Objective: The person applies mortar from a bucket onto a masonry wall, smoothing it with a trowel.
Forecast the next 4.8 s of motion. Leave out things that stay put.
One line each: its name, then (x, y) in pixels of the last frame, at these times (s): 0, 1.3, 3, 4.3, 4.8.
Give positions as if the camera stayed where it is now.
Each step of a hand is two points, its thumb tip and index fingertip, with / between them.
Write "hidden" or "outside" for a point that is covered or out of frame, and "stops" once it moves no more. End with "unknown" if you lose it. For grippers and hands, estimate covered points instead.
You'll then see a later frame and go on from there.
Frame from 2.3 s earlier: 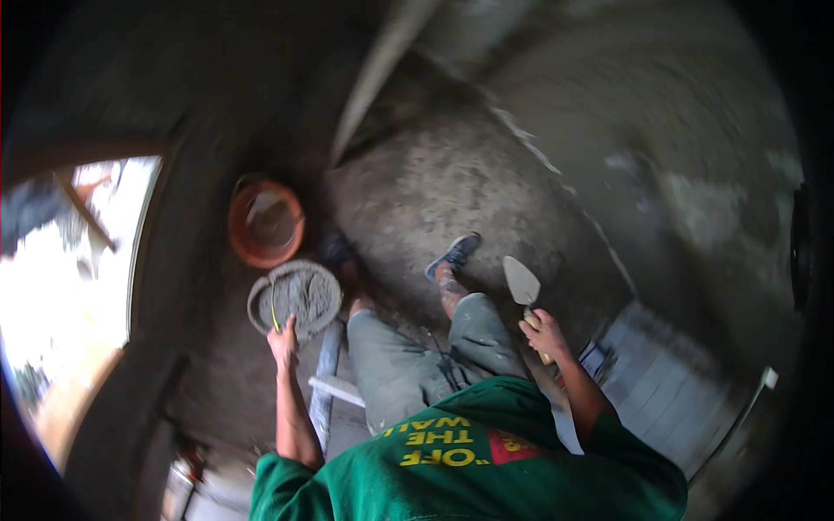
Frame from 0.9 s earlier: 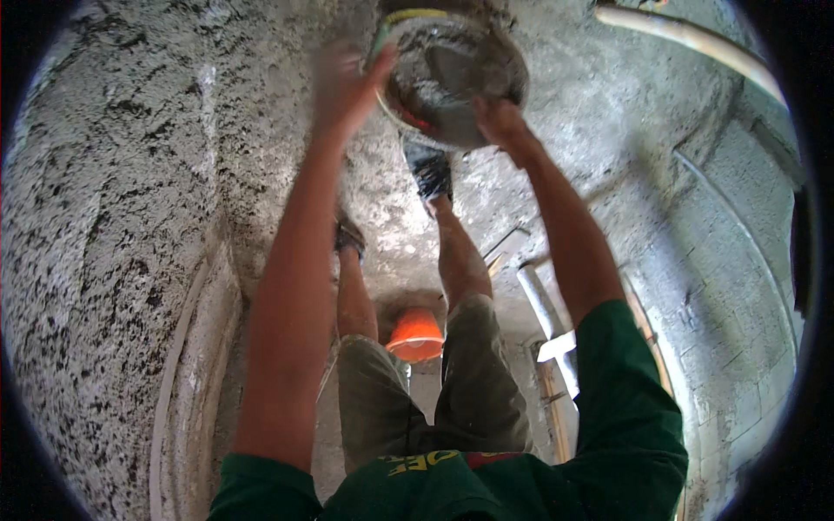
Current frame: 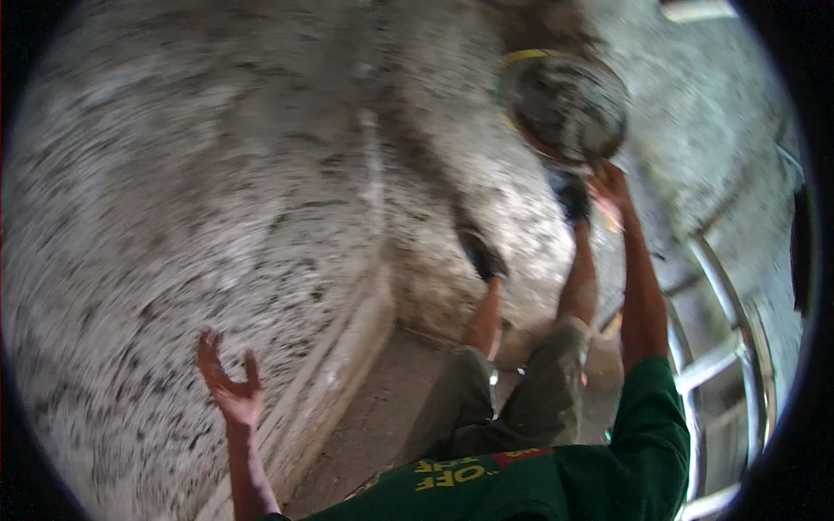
steel trowel with wooden handle: (579, 141) (552, 159) (534, 163) (343, 239) (540, 173)
left hand: (241, 357)/(209, 337) (366, 469)/(361, 462) (379, 466)/(378, 464) (344, 481)/(347, 482) (401, 477)/(403, 476)
right hand: (588, 178)/(586, 164) (567, 206)/(571, 196) (546, 212)/(548, 199) (363, 262)/(373, 264) (549, 223)/(554, 219)

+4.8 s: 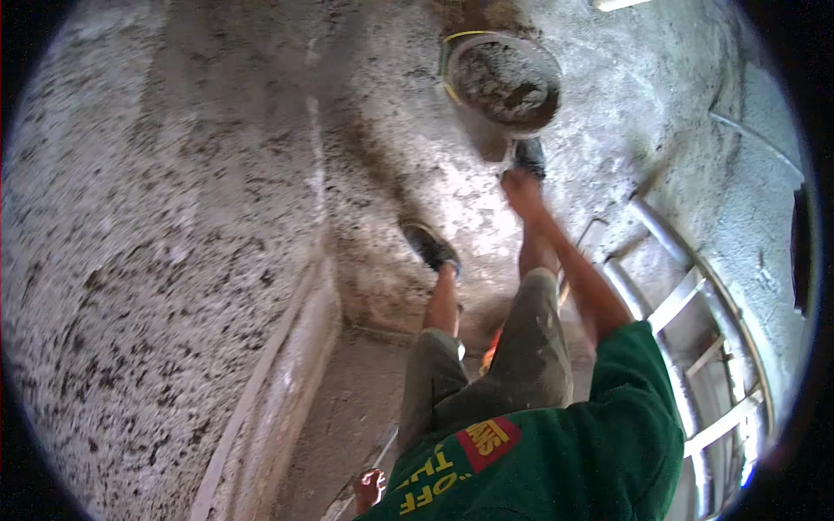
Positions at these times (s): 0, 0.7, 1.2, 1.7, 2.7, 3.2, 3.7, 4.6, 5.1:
steel trowel with wooden handle: (487, 138) (497, 103) (518, 136) (241, 378) (510, 89) (563, 112) (342, 387) (483, 109) (502, 97)
left hand: (381, 472)/(382, 471) (416, 498)/(414, 497) (374, 470)/(376, 465) (405, 489)/(398, 486) (427, 470)/(427, 472) (393, 469)/(392, 465) (419, 472)/(419, 470) (451, 473)/(452, 473) (413, 465)/(414, 463)
right hand: (499, 182)/(504, 180) (504, 122)/(505, 125) (487, 214)/(479, 185) (281, 417)/(278, 405) (518, 112)/(520, 114) (438, 195)/(448, 152) (356, 392)/(361, 379) (490, 122)/(493, 122) (524, 134)/(520, 125)

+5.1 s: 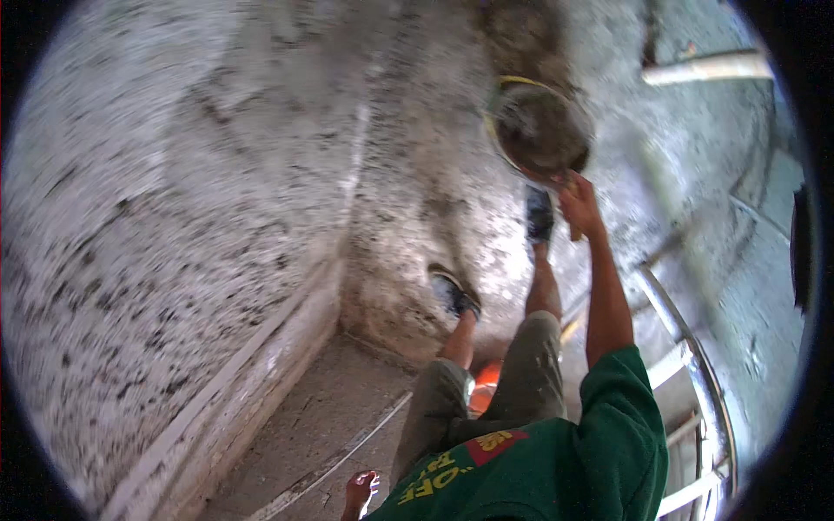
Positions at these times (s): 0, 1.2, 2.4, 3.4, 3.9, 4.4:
mortar bucket with yellow handle: (538, 128) (538, 128) (536, 225) (412, 495) (578, 495) (556, 515)
steel trowel with wooden handle: (550, 151) (676, 233) (602, 168) (409, 445) (142, 500) outside
left hand: (374, 473)/(375, 472) (443, 318)/(436, 314) (511, 247)/(484, 245) (463, 505)/(466, 496) (625, 491)/(616, 491) (578, 505)/(571, 502)
right hand: (561, 188)/(560, 179) (640, 279)/(642, 276) (650, 194)/(648, 188) (422, 436)/(394, 420) (97, 489)/(95, 480) outside

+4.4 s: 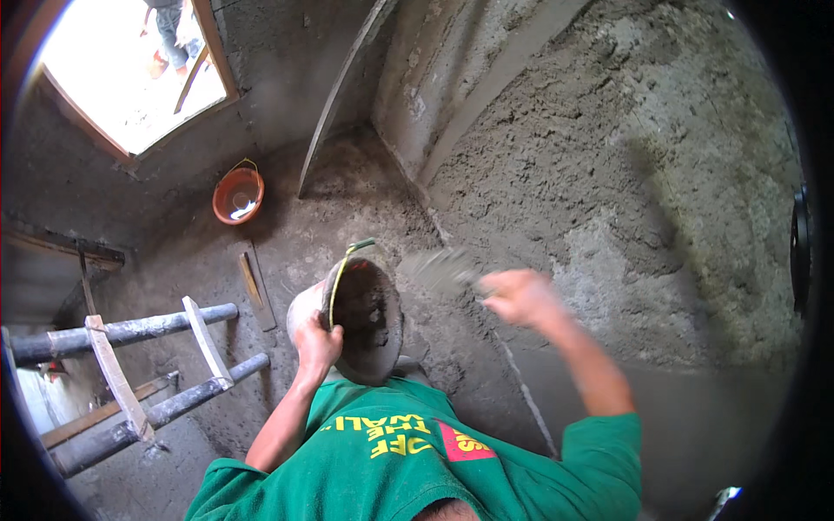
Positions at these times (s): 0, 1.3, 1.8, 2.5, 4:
mortar bucket with yellow handle: (352, 320) (366, 352) (431, 388) (391, 388) (386, 380)
steel trowel with wooden handle: (450, 274) (645, 238) (441, 369) (499, 395) (426, 387)
left hand: (335, 329)/(328, 321) (336, 351)/(328, 357) (416, 374)/(410, 372) (365, 382)/(357, 387) (364, 372)/(355, 371)
right hand: (495, 294)/(496, 279) (637, 261)/(636, 262) (457, 385)/(458, 383) (528, 414)/(530, 407) (444, 415)/(450, 405)

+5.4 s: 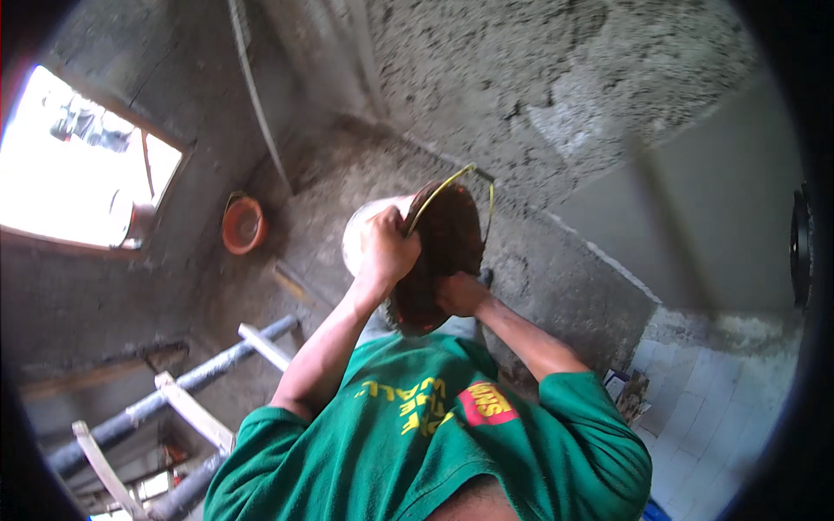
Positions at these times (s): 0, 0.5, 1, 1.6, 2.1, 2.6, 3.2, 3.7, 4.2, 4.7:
mortar bucket with yellow handle: (427, 254) (408, 261) (419, 248) (377, 267) (361, 198) (387, 131) (352, 105) (310, 92) (306, 70) (354, 74)
steel trowel with wooden handle: (430, 280) (435, 269) (590, 85) (534, 277) (382, 237) (382, 197) (351, 121) (516, 129) (637, 85) (384, 110)
left hand: (411, 228)/(401, 231) (378, 252)/(367, 251) (376, 264)/(368, 274) (335, 259)/(327, 263) (324, 180)/(312, 186) (362, 112)/(351, 109) (332, 76)/(320, 72) (296, 64)/(291, 58) (288, 39)/(273, 35) (342, 51)/(335, 44)
right hand: (445, 297)/(447, 291) (470, 291)/(470, 276) (623, 93)/(626, 98) (534, 289)/(535, 287) (399, 248)/(401, 246) (389, 217)/(387, 213) (333, 157)/(336, 152) (452, 116)/(475, 114) (575, 60)/(579, 64) (361, 130)/(369, 134)

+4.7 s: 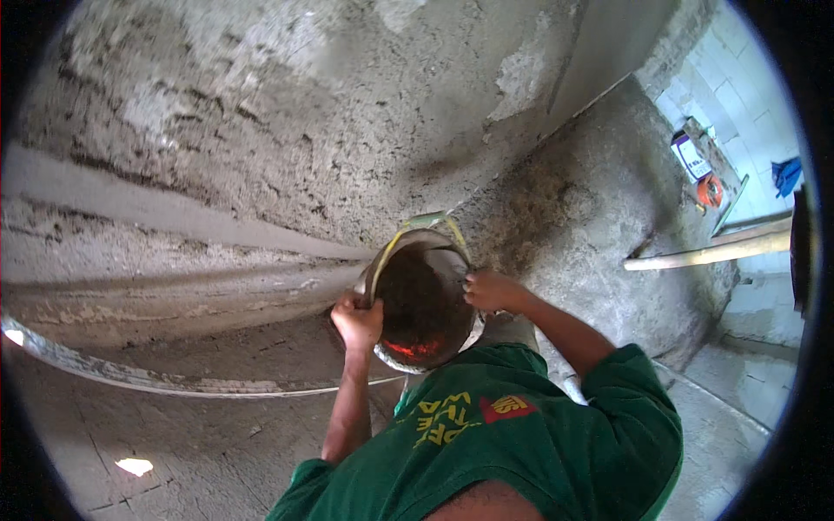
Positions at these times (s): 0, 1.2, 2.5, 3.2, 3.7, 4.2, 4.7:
mortar bucket with yellow handle: (418, 300) (386, 279) (377, 305) (413, 256) (405, 281) (397, 266) (399, 271)
steel trowel with wooden handle: (448, 274) (402, 287) (458, 169) (419, 274) (420, 281) (392, 304) (483, 219)
left hand: (373, 300)/(361, 305) (339, 284)/(325, 295) (338, 319)/(328, 331) (370, 252)/(359, 254) (365, 264)/(355, 265) (349, 260)/(341, 261) (347, 274)/(338, 278)
right hand: (466, 308)/(469, 301) (431, 325)/(435, 322) (472, 188)/(466, 177) (444, 290)/(445, 280) (432, 310)/(435, 311) (422, 343)/(409, 334) (485, 268)/(471, 257)

